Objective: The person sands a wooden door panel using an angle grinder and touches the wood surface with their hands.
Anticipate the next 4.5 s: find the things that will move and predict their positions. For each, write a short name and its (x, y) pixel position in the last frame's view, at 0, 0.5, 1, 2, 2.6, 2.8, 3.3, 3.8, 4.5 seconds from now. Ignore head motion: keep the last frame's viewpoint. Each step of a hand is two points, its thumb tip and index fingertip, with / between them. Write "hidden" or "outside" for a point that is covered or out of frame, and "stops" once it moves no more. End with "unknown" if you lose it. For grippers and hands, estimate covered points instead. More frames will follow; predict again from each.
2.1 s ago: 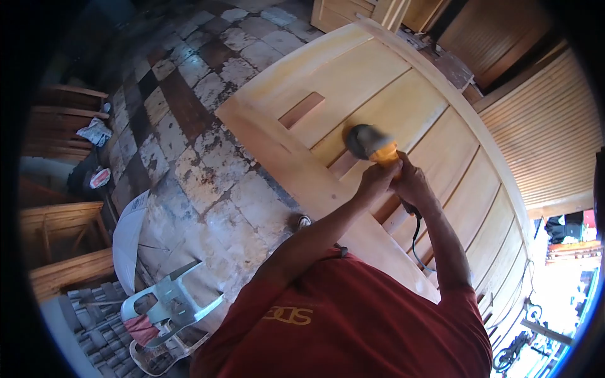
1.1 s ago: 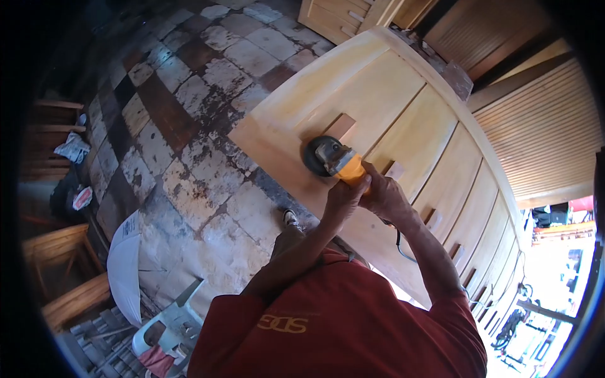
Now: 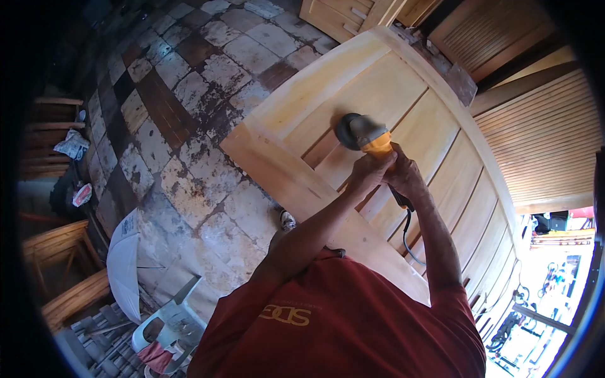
yellow angle grinder: (371, 137) (360, 143) (353, 152) (343, 164) (337, 169) (346, 161) (341, 169) (345, 164) (355, 158)
left hand: (394, 153)/(387, 155) (385, 158)/(379, 159) (377, 168)/(372, 168) (367, 177)/(366, 181) (363, 182)/(359, 184) (371, 176)/(367, 180) (367, 181)/(364, 185) (370, 177)/(366, 182) (381, 172)/(376, 171)
right hand: (374, 173)/(387, 144) (365, 181)/(378, 147) (360, 189)/(372, 154) (353, 199)/(363, 164) (350, 202)/(360, 167) (355, 198)/(366, 163) (353, 202)/(363, 166) (354, 198)/(365, 164) (364, 193)/(375, 160)

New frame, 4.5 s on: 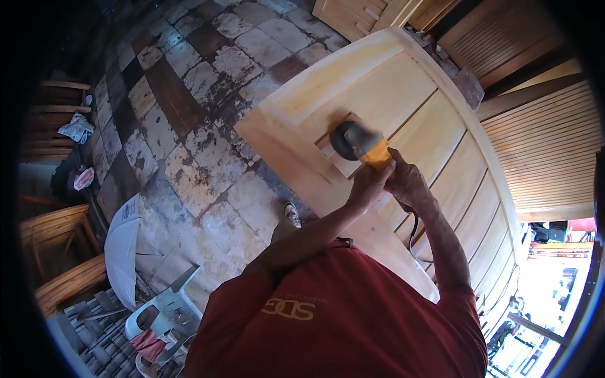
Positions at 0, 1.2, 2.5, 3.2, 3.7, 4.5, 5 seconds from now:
yellow angle grinder: (368, 146) (383, 130) (381, 126) (357, 143) (359, 135) (375, 129) (346, 143)
left hand: (392, 161)/(387, 162) (405, 143)/(400, 146) (404, 136)/(397, 142) (382, 155)/(380, 160) (383, 143)/(379, 148) (400, 143)/(394, 148) (373, 153)/(369, 157)
right hand: (375, 180)/(387, 150) (386, 160)/(399, 136) (384, 157)/(397, 129) (368, 180)/(378, 145) (369, 169)/(378, 135) (381, 164)/(393, 133) (362, 179)/(367, 143)

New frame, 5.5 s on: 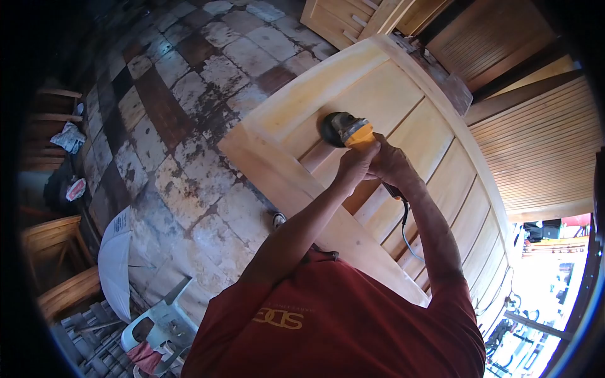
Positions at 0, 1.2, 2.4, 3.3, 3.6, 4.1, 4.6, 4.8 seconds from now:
yellow angle grinder: (354, 131) (400, 226) (400, 198) (447, 225) (449, 263) (426, 274) (427, 264) (430, 258)
left hand: (377, 143)/(372, 149) (417, 252)/(408, 243) (421, 215)/(416, 213) (458, 250)/(450, 242) (458, 287)/(451, 279) (437, 295)/(426, 291) (442, 279)/(434, 279) (445, 273)/(438, 272)
right hand: (360, 170)/(371, 137) (393, 260)/(413, 233) (402, 229)/(414, 201) (439, 258)/(456, 233) (437, 292)/(457, 269) (418, 301)/(435, 278) (425, 294)/(439, 266) (429, 285)/(442, 260)

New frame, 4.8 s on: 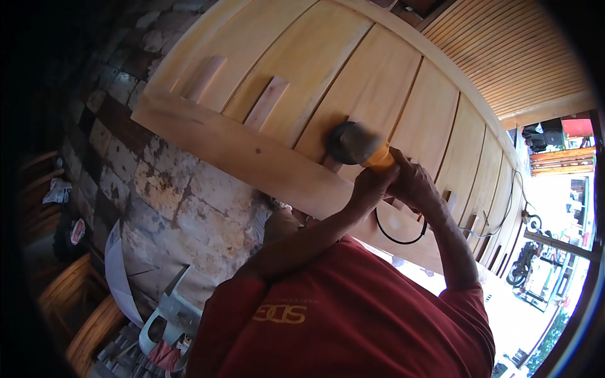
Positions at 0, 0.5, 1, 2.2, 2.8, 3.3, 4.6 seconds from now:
yellow angle grinder: (369, 150) (384, 125) (373, 163) (378, 142) (391, 126) (397, 134) (390, 114)
left hand: (395, 164)/(393, 170) (407, 143)/(401, 144) (402, 183)/(394, 188) (407, 157)/(401, 156) (416, 141)/(411, 143) (423, 154)/(415, 154) (416, 129)/(410, 131)
right hand: (382, 188)/(388, 149) (392, 160)/(401, 129) (384, 203)/(391, 163) (392, 176)/(397, 140) (400, 157)/(407, 127) (405, 172)/(412, 138) (400, 148)/(407, 117)

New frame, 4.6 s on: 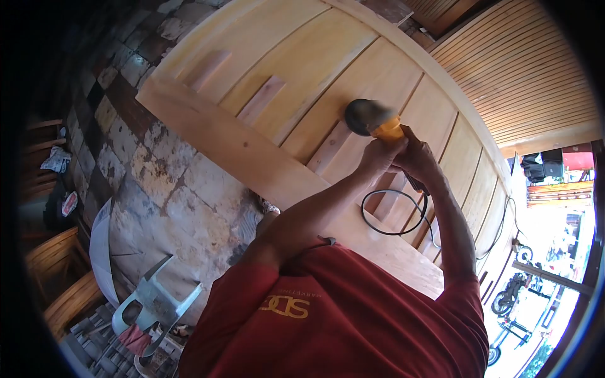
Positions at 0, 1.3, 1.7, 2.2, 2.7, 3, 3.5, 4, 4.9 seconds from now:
yellow angle grinder: (381, 123) (361, 141) (353, 155) (337, 162) (343, 170) (363, 150) (356, 155) (384, 124) (461, 259)
left hand: (405, 139)/(400, 143) (387, 155)/(386, 155) (382, 174)/(378, 175) (365, 178)/(363, 180) (375, 189)/(368, 189) (390, 165)/(385, 166) (382, 173)/(377, 176) (408, 143)/(401, 146) (387, 225)/(386, 217)
right hand: (387, 157)/(397, 128) (370, 176)/(380, 142) (362, 194)/(373, 155) (351, 200)/(360, 161) (359, 206)/(365, 167) (372, 187)/(382, 151) (368, 190)/(375, 154) (385, 159)/(399, 130) (441, 266)/(440, 261)

